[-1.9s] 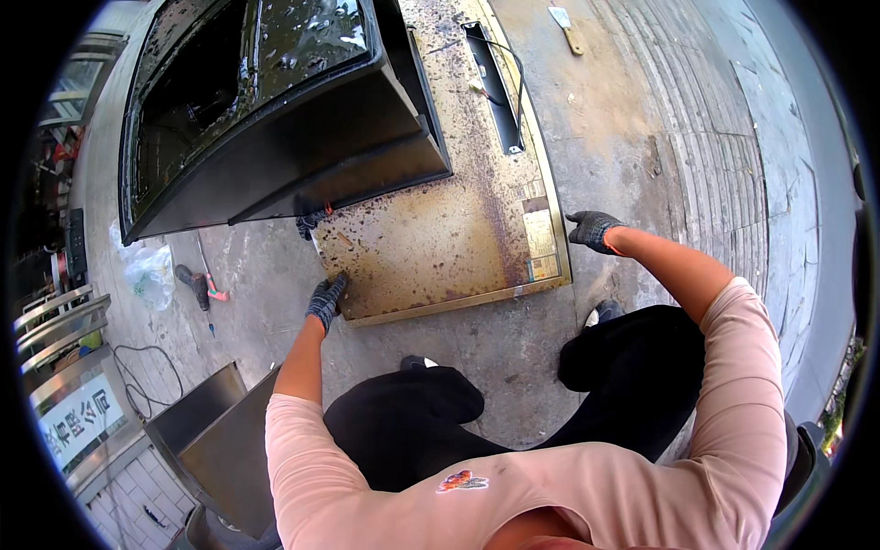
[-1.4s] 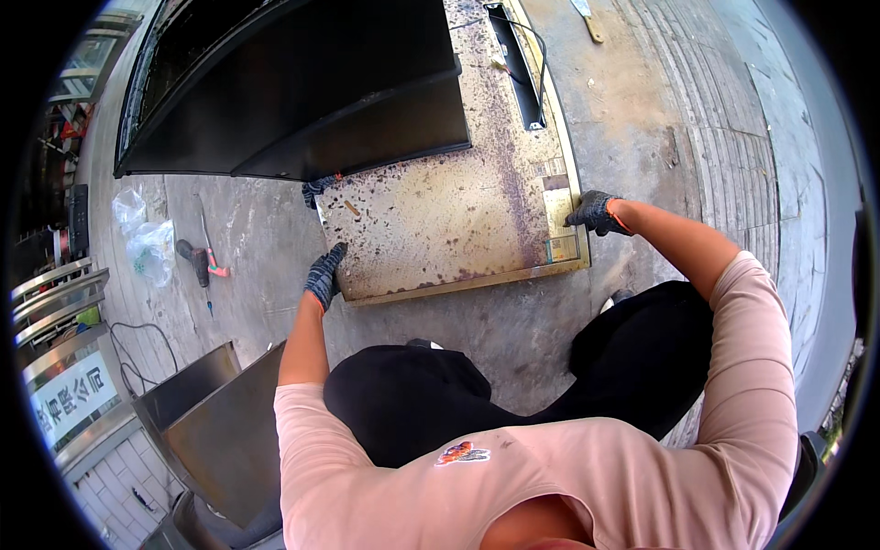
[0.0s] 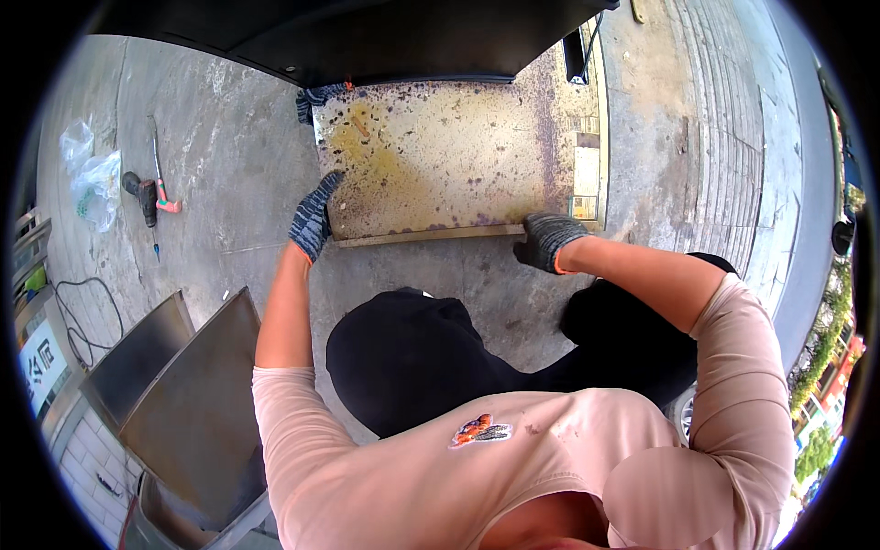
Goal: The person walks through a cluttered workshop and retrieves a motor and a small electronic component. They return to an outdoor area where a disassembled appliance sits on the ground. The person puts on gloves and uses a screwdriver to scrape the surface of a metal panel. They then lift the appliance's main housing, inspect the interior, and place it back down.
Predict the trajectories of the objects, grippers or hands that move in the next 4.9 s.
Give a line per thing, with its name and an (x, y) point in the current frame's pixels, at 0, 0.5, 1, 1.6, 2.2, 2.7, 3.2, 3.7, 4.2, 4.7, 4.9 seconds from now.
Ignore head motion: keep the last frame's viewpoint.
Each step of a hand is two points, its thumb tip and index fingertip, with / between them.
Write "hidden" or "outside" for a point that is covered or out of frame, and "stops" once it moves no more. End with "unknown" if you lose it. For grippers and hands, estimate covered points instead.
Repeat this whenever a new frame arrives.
greasy range hood with black housing and yellowed metal panel: (426, 76) (430, 62) (472, 39) (398, 33) outside outside outside (354, 8) (359, 5) (406, 6) (386, 14)
left hand: (337, 174)/(350, 174) (343, 173)/(350, 177) (359, 178)/(354, 191) (349, 179)/(345, 195) (340, 218)/(351, 210) (330, 173)/(326, 198) (268, 99)/(277, 91) (161, 19)/(167, 9) outside outside outside
right hand: (525, 243)/(538, 229) (489, 246)/(500, 236) (624, 311)/(615, 294) (726, 339)/(707, 323) (383, 279)/(369, 269) (361, 218)/(359, 205) (361, 217)/(358, 205) (356, 211)/(356, 194) (361, 194)/(363, 181) (369, 193)/(371, 183) (369, 201)/(372, 190)

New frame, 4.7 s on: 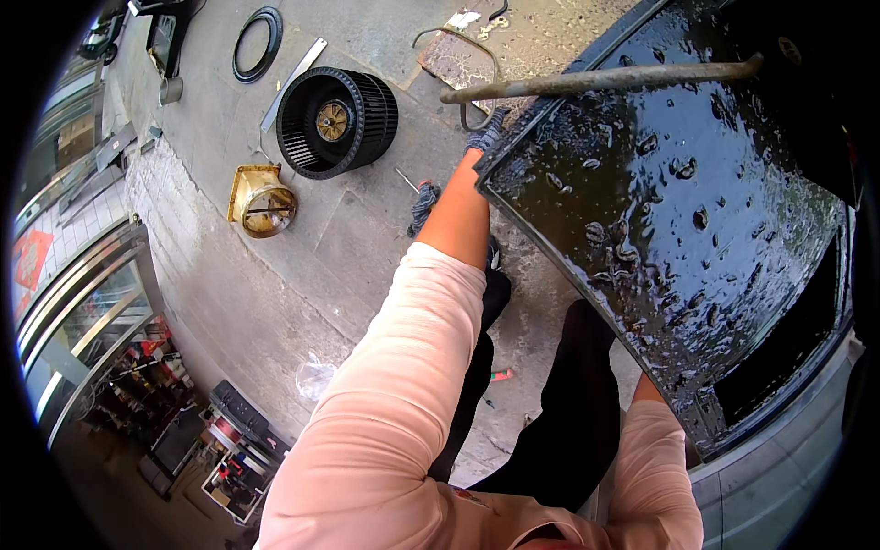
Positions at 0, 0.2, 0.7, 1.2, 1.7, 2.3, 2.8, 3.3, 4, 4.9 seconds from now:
greasy range hood with black housing and yellowed metal panel: (653, 192) (636, 199) (632, 200) (632, 208) (564, 227) (528, 214) (535, 141) (554, 183) (666, 170) (687, 138)
left hand: (504, 142)/(497, 122) (502, 144)/(493, 125) (500, 148)/(489, 131) (491, 140)/(480, 123) (436, 140)/(431, 130) (403, 142)/(403, 136) (387, 145)/(389, 144) (412, 140)/(417, 141) (445, 131)/(461, 128) (391, 213)/(404, 202)

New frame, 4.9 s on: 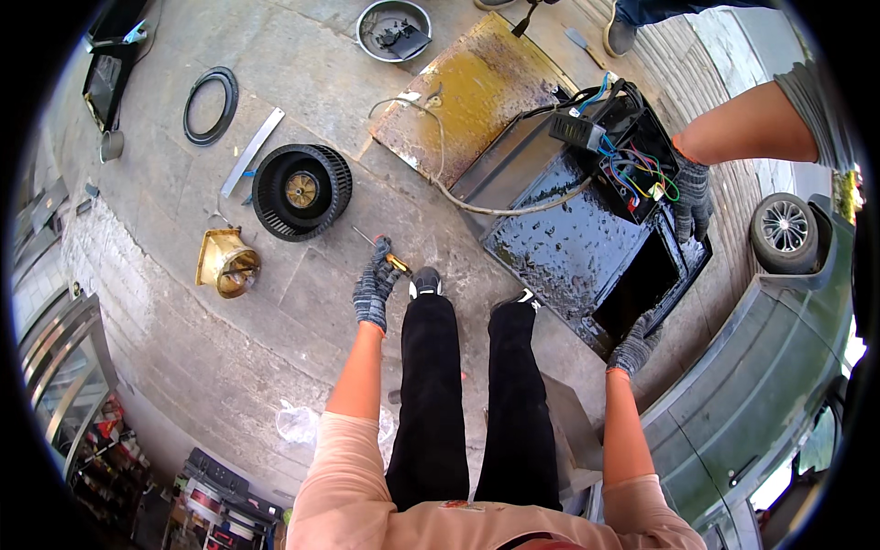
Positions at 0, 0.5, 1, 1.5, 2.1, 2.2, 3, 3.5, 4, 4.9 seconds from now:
greasy range hood with black housing and yellowed metal panel: (571, 186) (567, 198) (566, 192) (565, 190) (556, 195) (554, 189) (560, 194) (558, 185) (551, 181) (524, 171)
left hand: (379, 262)/(383, 253) (377, 265)/(388, 261) (366, 271)/(378, 268) (375, 259)/(388, 250) (378, 268)/(385, 263) (388, 256)/(385, 249) (339, 142)/(316, 124) (408, 148)/(422, 150) (413, 143)/(429, 141) (414, 144)/(425, 152)
right hand: (646, 314)/(654, 316) (647, 315)/(656, 319) (648, 314)/(657, 319) (648, 314)/(657, 317) (650, 310)/(658, 317) (649, 310)/(657, 316) (655, 322)/(665, 324) (666, 333)/(674, 327) (676, 329)/(688, 324) (510, 235)/(515, 210)

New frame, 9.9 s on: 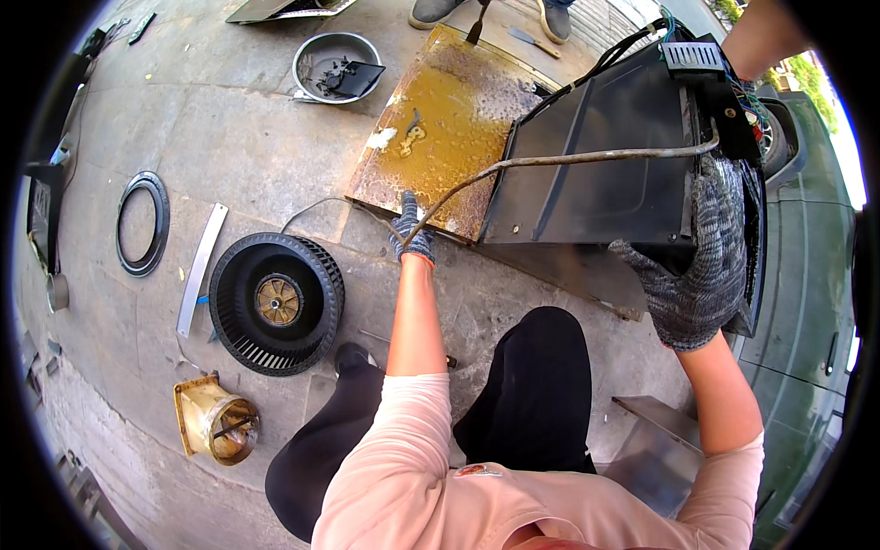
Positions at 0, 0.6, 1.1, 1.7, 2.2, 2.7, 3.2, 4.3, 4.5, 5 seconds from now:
greasy range hood with black housing and yellowed metal panel: (591, 168) (574, 169) (576, 170) (570, 167) (577, 168) (579, 176) stops
left hand: (406, 194)/(416, 206) (403, 195)/(400, 201) (401, 195)/(400, 199) (395, 201)/(400, 208) (410, 194)/(409, 197) (408, 194)/(409, 200) (407, 185)/(416, 181) (407, 174)/(420, 163) (411, 174)/(424, 162) (415, 168)/(423, 161)
right hand: (649, 232)/(694, 182) (660, 222)/(701, 174) (660, 226)/(706, 179) (641, 233)/(691, 165) (655, 229)/(701, 174) (641, 243)/(691, 179) (647, 241)/(693, 183) (629, 242)/(680, 180) stops

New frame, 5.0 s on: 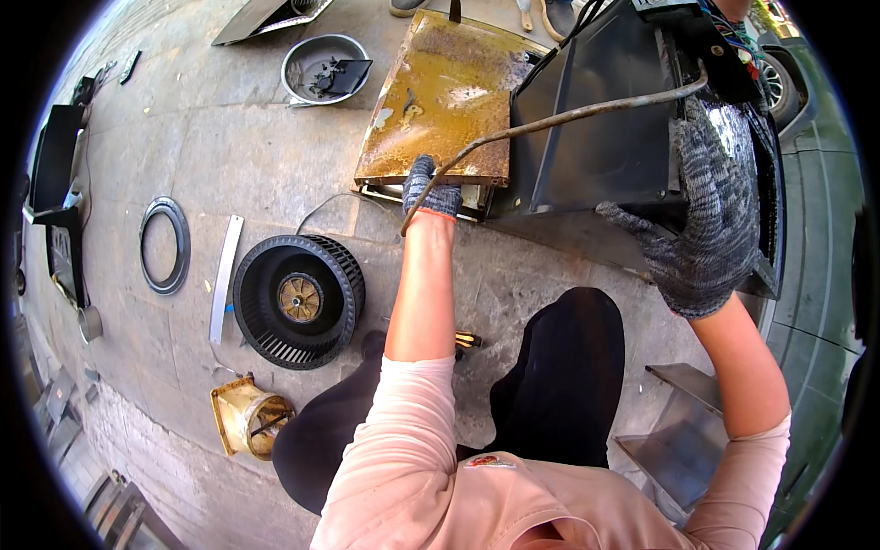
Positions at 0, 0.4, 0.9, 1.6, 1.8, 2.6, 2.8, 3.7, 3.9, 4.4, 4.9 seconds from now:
greasy range hood with black housing and yellowed metal panel: (584, 140) (582, 134) (578, 139) (576, 136) (574, 136) (574, 133) (579, 135) (572, 132) (570, 131) (542, 129) (517, 114)
left hand: (422, 153)/(431, 146) (422, 156)/(427, 150) (421, 184)/(417, 184) (419, 179)/(419, 182) (418, 179)/(420, 184) (427, 168)/(426, 174) (436, 172)/(435, 174) (424, 165)/(427, 175) (434, 171)/(430, 166) (439, 159)/(439, 163) (445, 154)/(448, 159)
right hand: (630, 208)/(669, 132) (628, 205)/(664, 128) (625, 211)/(658, 138) (631, 201)/(665, 128) (634, 199)/(670, 128) (648, 198)/(685, 132) (651, 204)/(687, 139) (651, 201)/(690, 139) (653, 201)/(690, 137) (666, 196)/(704, 134) (650, 192)/(688, 121)

